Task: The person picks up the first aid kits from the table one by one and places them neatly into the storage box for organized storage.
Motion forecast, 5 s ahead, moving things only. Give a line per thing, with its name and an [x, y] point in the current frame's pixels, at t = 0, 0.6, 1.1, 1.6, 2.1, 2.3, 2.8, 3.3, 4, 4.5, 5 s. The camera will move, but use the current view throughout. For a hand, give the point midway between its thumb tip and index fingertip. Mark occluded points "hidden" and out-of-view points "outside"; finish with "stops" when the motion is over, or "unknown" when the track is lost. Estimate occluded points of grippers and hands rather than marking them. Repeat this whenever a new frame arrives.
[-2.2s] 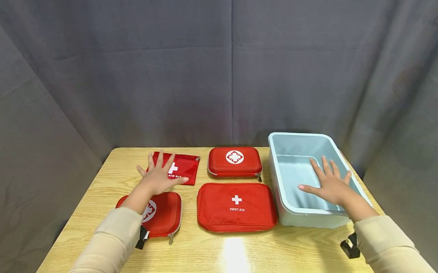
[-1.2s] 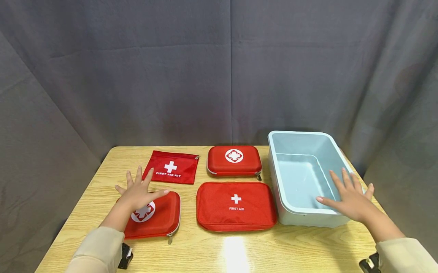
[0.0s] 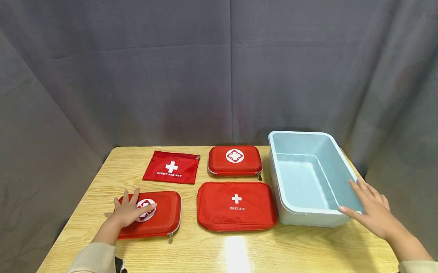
large red hard-shell first aid case with round white emblem: [148, 214] [148, 214] [148, 214] [148, 214] [145, 214] [145, 214] [144, 211] [150, 201] [172, 182] [184, 175] [198, 168]
left hand: [151, 194] [145, 194] [137, 198] unknown

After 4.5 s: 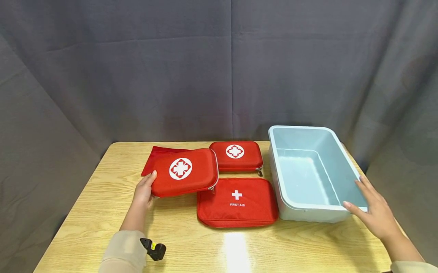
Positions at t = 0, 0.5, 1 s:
large red hard-shell first aid case with round white emblem: [183, 172] [198, 165] [211, 160]
left hand: [162, 169] [175, 161] [186, 154]

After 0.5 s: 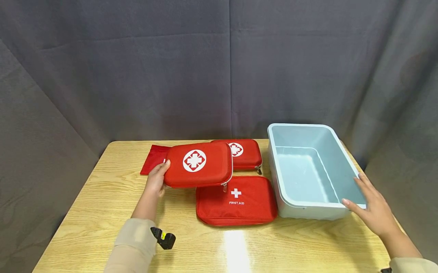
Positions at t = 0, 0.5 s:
large red hard-shell first aid case with round white emblem: [197, 164] [210, 158]
left hand: [174, 160] [185, 152]

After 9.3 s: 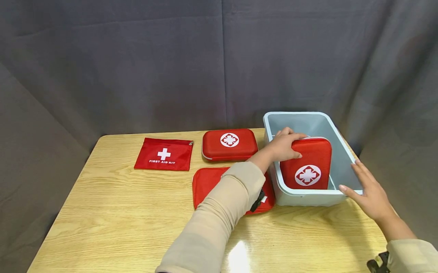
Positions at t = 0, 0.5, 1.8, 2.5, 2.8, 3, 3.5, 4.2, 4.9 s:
large red hard-shell first aid case with round white emblem: [307, 168] [309, 166] [297, 163] stops
left hand: [300, 145] [298, 144] [289, 145] [276, 143] [265, 144] [258, 148] [243, 160] [226, 165] [209, 167]

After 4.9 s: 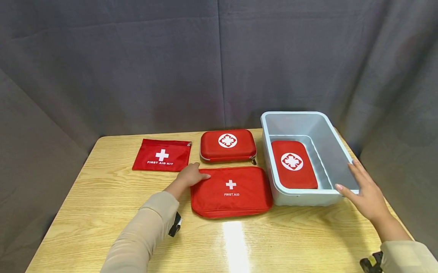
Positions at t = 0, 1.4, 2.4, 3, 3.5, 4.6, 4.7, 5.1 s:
large red soft fabric first aid bag with white cross: [231, 192] [230, 196] [229, 199] [223, 190] [220, 180] [217, 162] [217, 162] [218, 157]
left hand: [207, 168] [202, 179] [201, 180] [197, 176] [192, 170] [190, 163] stops

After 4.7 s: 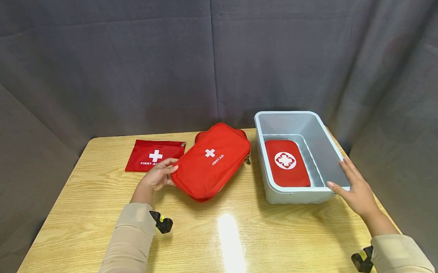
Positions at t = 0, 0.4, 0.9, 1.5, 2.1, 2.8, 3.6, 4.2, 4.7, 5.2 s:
large red soft fabric first aid bag with white cross: [211, 162] [213, 157] [214, 152] [218, 146] [224, 143] [233, 141] [242, 135] [250, 134] [256, 134] [269, 136]
left hand: [184, 163] [184, 160] [185, 157] [188, 153] [193, 151] [202, 149] [211, 147] [218, 147] [226, 148] [239, 150]

